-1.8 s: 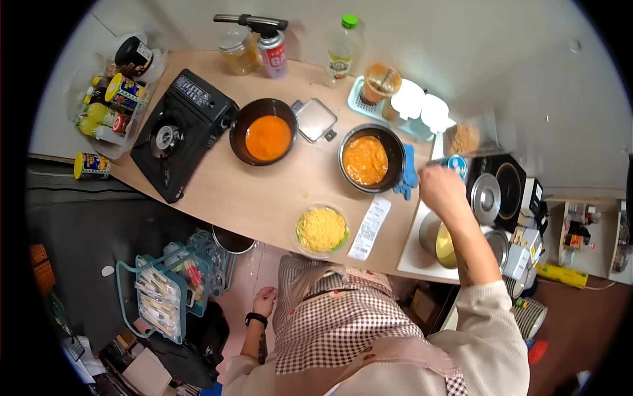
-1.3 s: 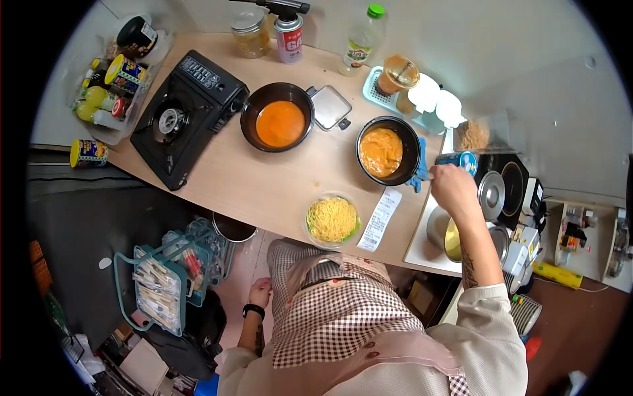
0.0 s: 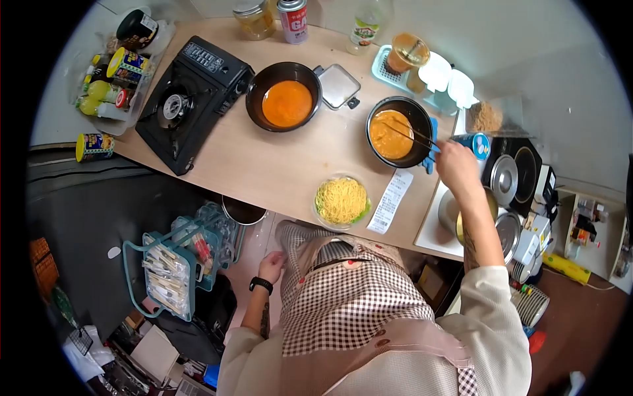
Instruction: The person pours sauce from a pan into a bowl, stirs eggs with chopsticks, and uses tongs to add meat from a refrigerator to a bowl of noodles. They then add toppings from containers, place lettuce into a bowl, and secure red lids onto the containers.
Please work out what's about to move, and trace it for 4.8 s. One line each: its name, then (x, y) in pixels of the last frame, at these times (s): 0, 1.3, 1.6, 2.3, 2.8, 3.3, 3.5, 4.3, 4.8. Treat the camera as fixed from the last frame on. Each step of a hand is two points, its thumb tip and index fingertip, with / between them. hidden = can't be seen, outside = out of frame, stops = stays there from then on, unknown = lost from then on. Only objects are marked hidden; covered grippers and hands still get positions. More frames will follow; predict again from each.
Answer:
metal tongs: (415, 137) (306, 105) (301, 114) (306, 109) (301, 127) (297, 134) (300, 147) (304, 141) (311, 150)
black bowl of orange sauce: (284, 97) (284, 97) (284, 97) (284, 97) (287, 110) (287, 127) (290, 132) (294, 140) (296, 141)
left hand: (282, 256)/(283, 253) (260, 266)/(261, 265) (253, 252)/(254, 249) (258, 150)/(251, 138) (265, 132)/(253, 115) (269, 155)/(254, 135) (272, 160)/(256, 139) (280, 169)/(260, 143) (281, 171)/(261, 146)
right hand: (441, 159)/(439, 155) (322, 97)/(325, 98) (323, 105)/(327, 105) (324, 104)/(327, 107) (327, 120)/(332, 123) (322, 144)/(327, 146) (329, 149)/(332, 150) (325, 155)/(329, 156) (332, 160)/(335, 162)

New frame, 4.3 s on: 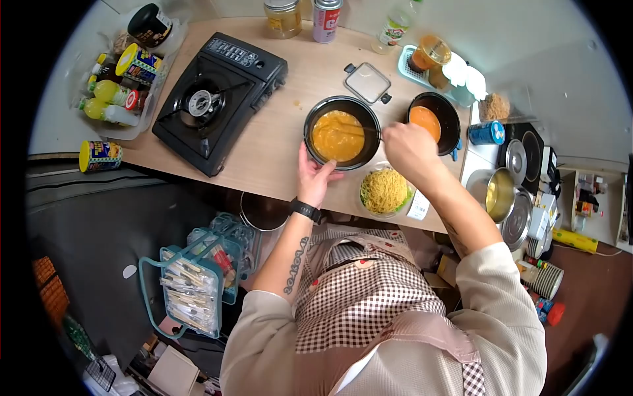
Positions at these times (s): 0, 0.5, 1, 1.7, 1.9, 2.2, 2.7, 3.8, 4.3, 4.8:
metal tongs: (364, 131) (372, 138) hidden hidden hidden (415, 163) (417, 217) (520, 214) (522, 214) (518, 217)
black bowl of orange sauce: (342, 133) (342, 134) (343, 133) (342, 132) (341, 132) (341, 133) (341, 133) (338, 138) (422, 180) (457, 196)
left hand: (333, 160)/(306, 137) (334, 162)/(306, 140) (334, 161)/(306, 140) (337, 162)/(312, 144) (338, 161)/(307, 145) (330, 177)/(314, 162) (362, 207)/(355, 190) (318, 166)/(317, 162) (403, 209)/(402, 210) (442, 212)/(441, 213)
right hand: (387, 143)/(388, 144) (394, 147)/(395, 149) (379, 166)/(378, 165) (375, 167)/(373, 165) (377, 169)/(375, 168) (432, 190)/(429, 184) (431, 240)/(431, 229) (529, 227)/(527, 229) (534, 228)/(530, 228) (530, 234)/(527, 230)

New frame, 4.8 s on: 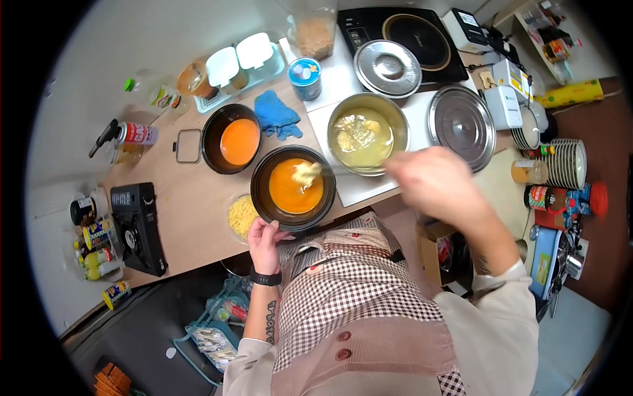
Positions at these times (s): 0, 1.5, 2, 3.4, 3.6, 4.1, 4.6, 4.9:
metal tongs: (358, 169) (382, 149) (400, 138) (280, 240) (289, 239) (360, 311) (424, 385) outside
black bowl of orange sauce: (293, 188) (301, 184) (298, 184) (178, 218) (178, 217) (178, 217) (178, 217) hidden
clear bowl of noodles: (243, 216) (243, 216) (243, 216) (243, 216) (243, 216) (259, 243) (425, 379) outside
left hand: (273, 222)/(271, 225) (280, 216)/(278, 219) (278, 217)/(273, 220) (190, 248)/(191, 247) (228, 244)/(225, 234) (245, 256)/(241, 256) (409, 391)/(426, 375) outside
right hand: (409, 176)/(402, 172) (418, 161)/(409, 156) (448, 146)/(441, 146) (296, 261)/(299, 246) (305, 275)/(310, 261) (364, 337)/(371, 328) (408, 395)/(413, 392) outside

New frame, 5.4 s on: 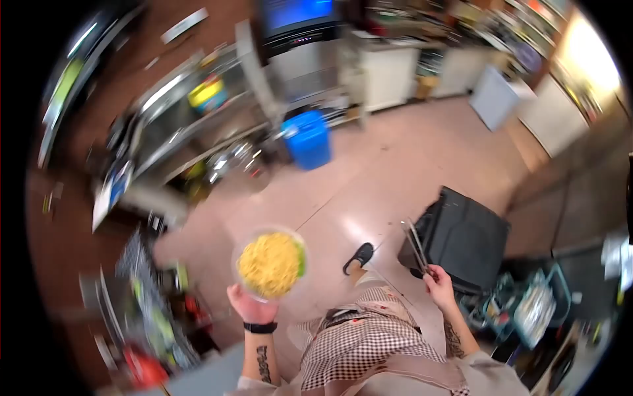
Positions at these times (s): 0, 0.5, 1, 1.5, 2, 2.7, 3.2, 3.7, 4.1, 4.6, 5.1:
metal tongs: (416, 247) (489, 150) (541, 157) (554, 178) (529, 147) (521, 217) hidden hidden hidden (533, 220) (527, 219)
clear bowl of noodles: (270, 263) (422, 94) (504, 71) (540, 108) (548, 124) (536, 168) (522, 191) (516, 192) (514, 191) (519, 189) (519, 188)
steel refrigerator door: hidden (532, 234) (532, 234) (532, 237) (522, 221) stops
left hand: (236, 283)/(256, 256) (400, 76)/(415, 84) (495, 58)/(501, 71) (536, 99)/(539, 111) (549, 120)/(546, 130) (538, 162)/(536, 171) (524, 184)/(524, 192) (518, 184)/(515, 193) (517, 184)/(513, 192) (522, 181)/(520, 191) (522, 181)/(520, 191)
right hand: (425, 275)/(426, 268) (494, 165)/(496, 166) (543, 165)/(545, 168) (554, 180)/(555, 184) (528, 141)/(527, 145) (520, 219)/(518, 223) (527, 243)/(529, 249) (531, 241)/(531, 246) (533, 240)/(532, 245) (532, 219)/(530, 225) (526, 221)/(524, 224)

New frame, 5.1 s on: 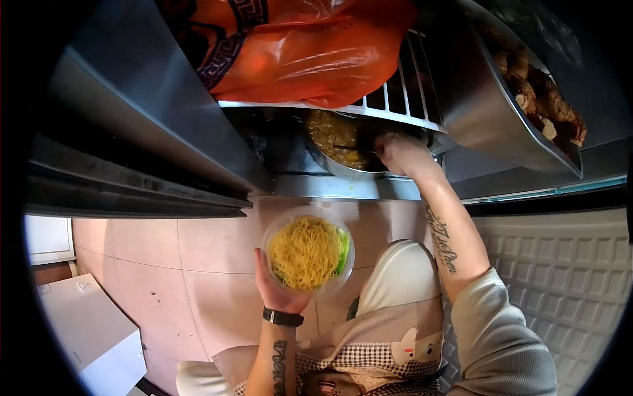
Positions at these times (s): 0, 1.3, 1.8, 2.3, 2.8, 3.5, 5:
metal tongs: (356, 148) (382, 215) (327, 279) (356, 264) (388, 215) (331, 242) (347, 256)
clear bowl of noodles: (309, 251) (304, 254) (303, 252) (301, 255) (297, 257) (299, 254) (297, 250)
clump of cooked meat: hidden (350, 207) (291, 265) (294, 259) (290, 262) (294, 260) (291, 256)
right hand: (382, 152)/(382, 152) (429, 240)/(430, 232) (370, 284)/(368, 273) (404, 270)/(401, 259) (429, 238)/(429, 232) (376, 248)/(372, 236) (384, 266)/(383, 255)

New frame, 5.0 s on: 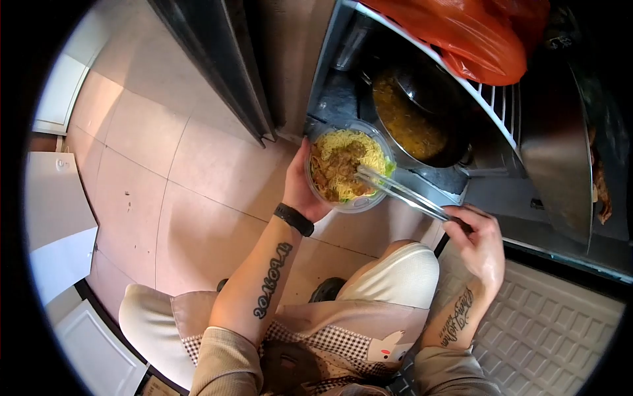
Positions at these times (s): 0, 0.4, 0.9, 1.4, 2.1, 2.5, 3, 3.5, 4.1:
metal tongs: (408, 196) (395, 200) (442, 131) hidden hidden hidden hidden hidden hidden
clear bowl of noodles: (349, 166) (347, 163) (343, 168) (338, 177) (337, 184) (338, 188) (338, 194) (334, 201) hidden
glass pot lid: (425, 91) (425, 91) (425, 91) (428, 94) (421, 111) stops
clump of cooked meat: (339, 171) (332, 170) (328, 177) (320, 190) (320, 197) (320, 203) (320, 209) (314, 216) hidden
left hand: (305, 137)/(350, 138) (298, 136)/(345, 135) (291, 141)/(338, 136) (279, 156)/(327, 149) (278, 158)/(331, 155) (277, 162)/(331, 160) (277, 167)/(332, 164) (272, 174)/(326, 171) unknown
right hand: (448, 223)/(449, 211) (443, 226)/(443, 211) (472, 181)/(480, 164) (434, 70)/(441, 51) (438, 100)/(445, 77) stops

